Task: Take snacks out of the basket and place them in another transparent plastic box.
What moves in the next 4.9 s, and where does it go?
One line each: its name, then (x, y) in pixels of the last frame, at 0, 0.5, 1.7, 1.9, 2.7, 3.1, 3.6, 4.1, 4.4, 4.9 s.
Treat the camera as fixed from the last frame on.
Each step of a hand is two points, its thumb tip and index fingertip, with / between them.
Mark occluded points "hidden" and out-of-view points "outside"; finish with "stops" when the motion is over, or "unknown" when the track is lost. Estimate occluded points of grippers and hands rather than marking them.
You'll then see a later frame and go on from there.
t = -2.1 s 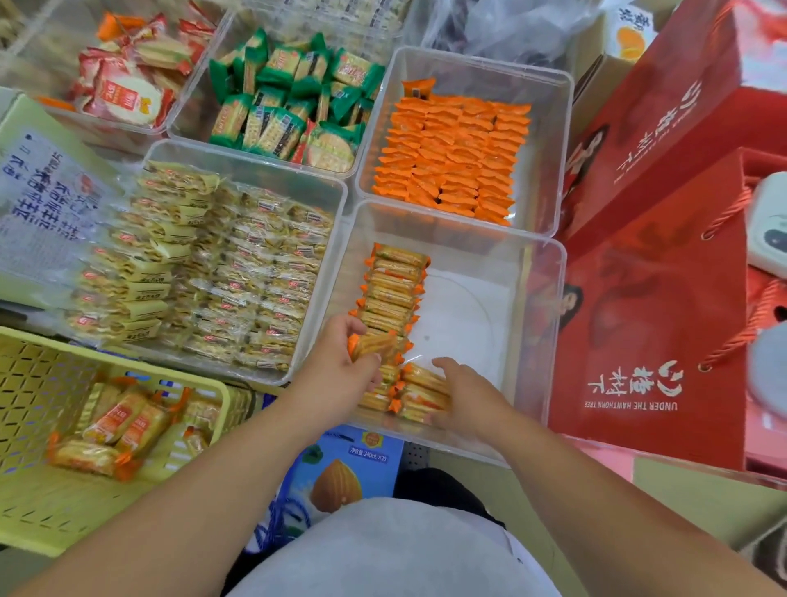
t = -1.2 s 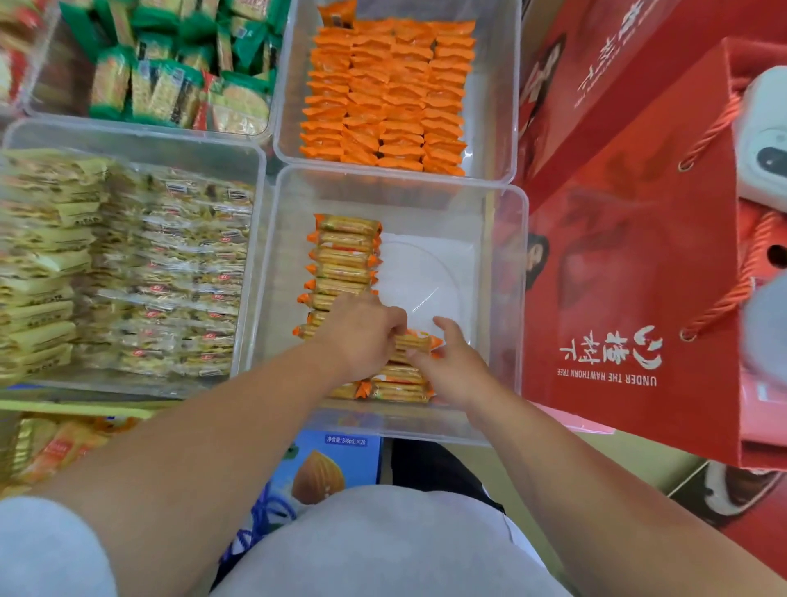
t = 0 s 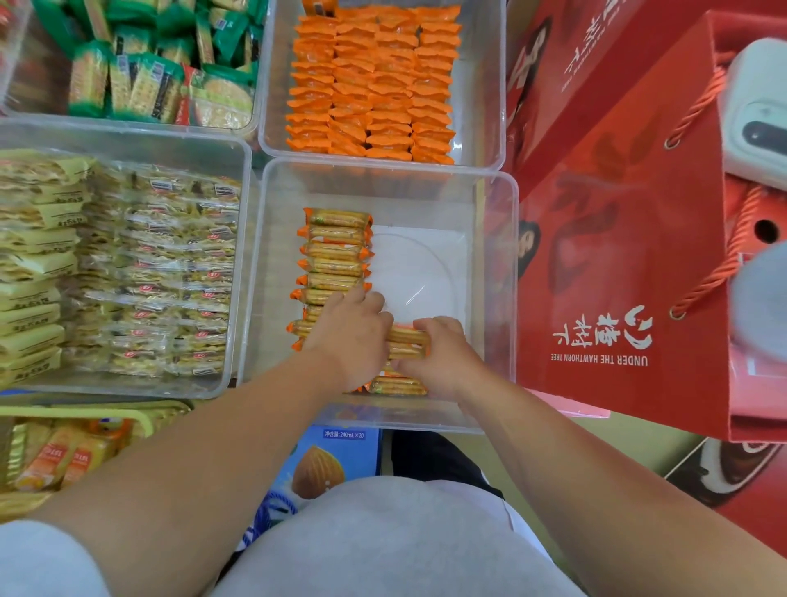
single orange-edged snack packet: (405, 335) (383, 342) stops
bunch of orange-edged snack packets: (64, 458) (64, 458) (88, 451) (98, 450) (40, 484) outside (176, 403) (240, 369) (232, 388) (283, 358)
left hand: (389, 337)/(382, 322) (341, 359)/(348, 333) (89, 489)/(25, 422) (111, 479)/(63, 434) (65, 495)/(33, 450) outside/(18, 477) (143, 383)/(137, 372) (187, 314)/(223, 313) (204, 320)/(255, 309) (243, 303)/(258, 261)
right hand: (392, 361)/(414, 320) (379, 376)/(393, 314) (140, 552)/(116, 459) (139, 550)/(117, 457) (104, 553)/(87, 469) outside (201, 323)/(178, 338) (230, 336)/(225, 315) (201, 360)/(223, 313) (263, 335)/(271, 308)

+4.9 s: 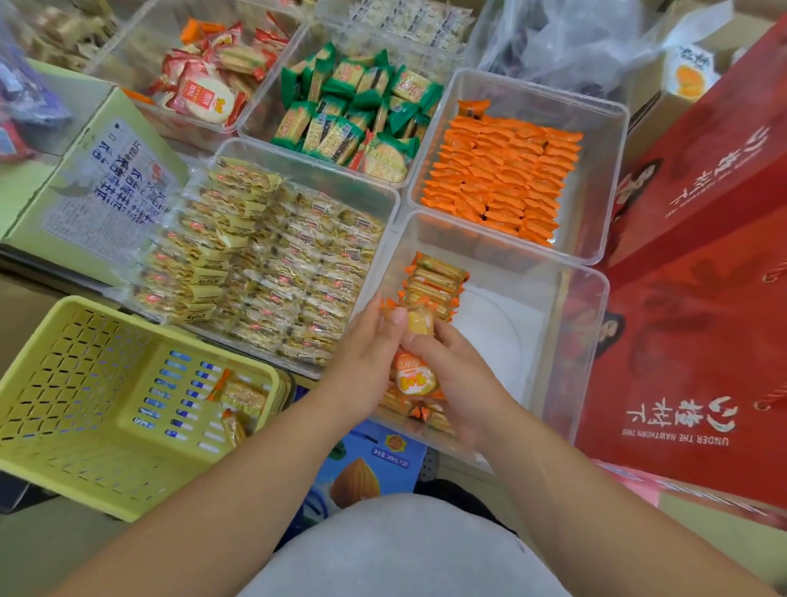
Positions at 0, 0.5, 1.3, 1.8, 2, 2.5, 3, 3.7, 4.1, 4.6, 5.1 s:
bunch of orange-edged snack packets: (414, 357) (476, 328) (465, 338) (469, 340) (473, 339) (479, 333) stops
bunch of orange-edged snack packets: (237, 407) (237, 407) (237, 407) (237, 407) (237, 407) (237, 407) (237, 407) (260, 434) (262, 434) (246, 397) (254, 420)
left hand: (405, 307)/(398, 282) (391, 388)/(349, 316) (390, 399)/(343, 318) (388, 393)/(345, 319) (386, 392)/(345, 320) (391, 390)/(347, 319) (223, 392)/(213, 379) (239, 463)/(252, 399) (241, 473)/(242, 437) (243, 401)/(220, 382) (280, 415)/(265, 406)
right hand: (398, 337)/(397, 319) (454, 349)/(505, 300) (455, 347)/(487, 318) (464, 360)/(506, 321) (462, 357)/(501, 340) (446, 362)/(495, 335) (382, 329)/(395, 300) (262, 426)/(261, 393) stops

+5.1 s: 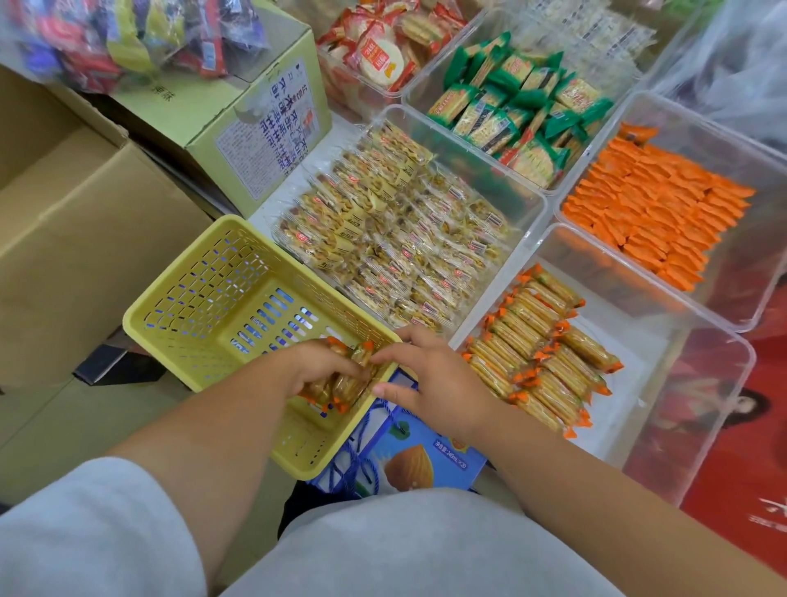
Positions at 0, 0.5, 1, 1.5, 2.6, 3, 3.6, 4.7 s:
bunch of orange-edged snack packets: (341, 377) (335, 381) (326, 370) (417, 357) (548, 361) (593, 365) (646, 340) (602, 336)
left hand: (373, 381)/(350, 367) (367, 386)/(360, 376) (345, 388)/(348, 358) (434, 382)/(431, 333) (543, 299)/(531, 310) (622, 320)/(598, 313) (568, 383)/(572, 345) (521, 345)/(537, 274)
right hand: (374, 386)/(371, 354) (373, 387)/(368, 356) (366, 383)/(364, 344) (433, 325)/(403, 326) (564, 344)/(562, 315) (602, 352)/(583, 334) (627, 364)/(678, 332) (618, 336)/(638, 337)

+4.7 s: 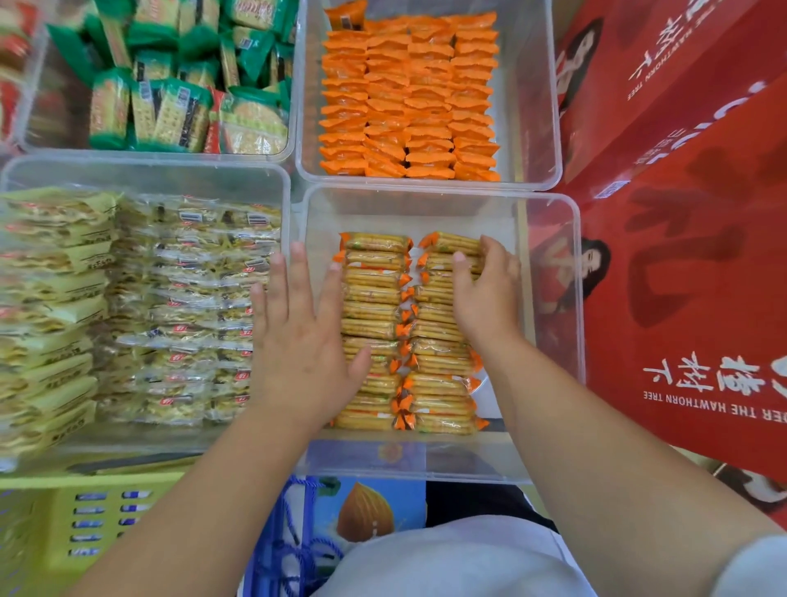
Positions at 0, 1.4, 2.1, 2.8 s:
left hand: (367, 341)/(327, 259) (364, 338)/(330, 275) (359, 338)/(331, 279) (350, 333)/(333, 269)
right hand: (458, 255)/(480, 239) (449, 280)/(495, 258) (454, 322)/(470, 324) (436, 349)/(443, 347)

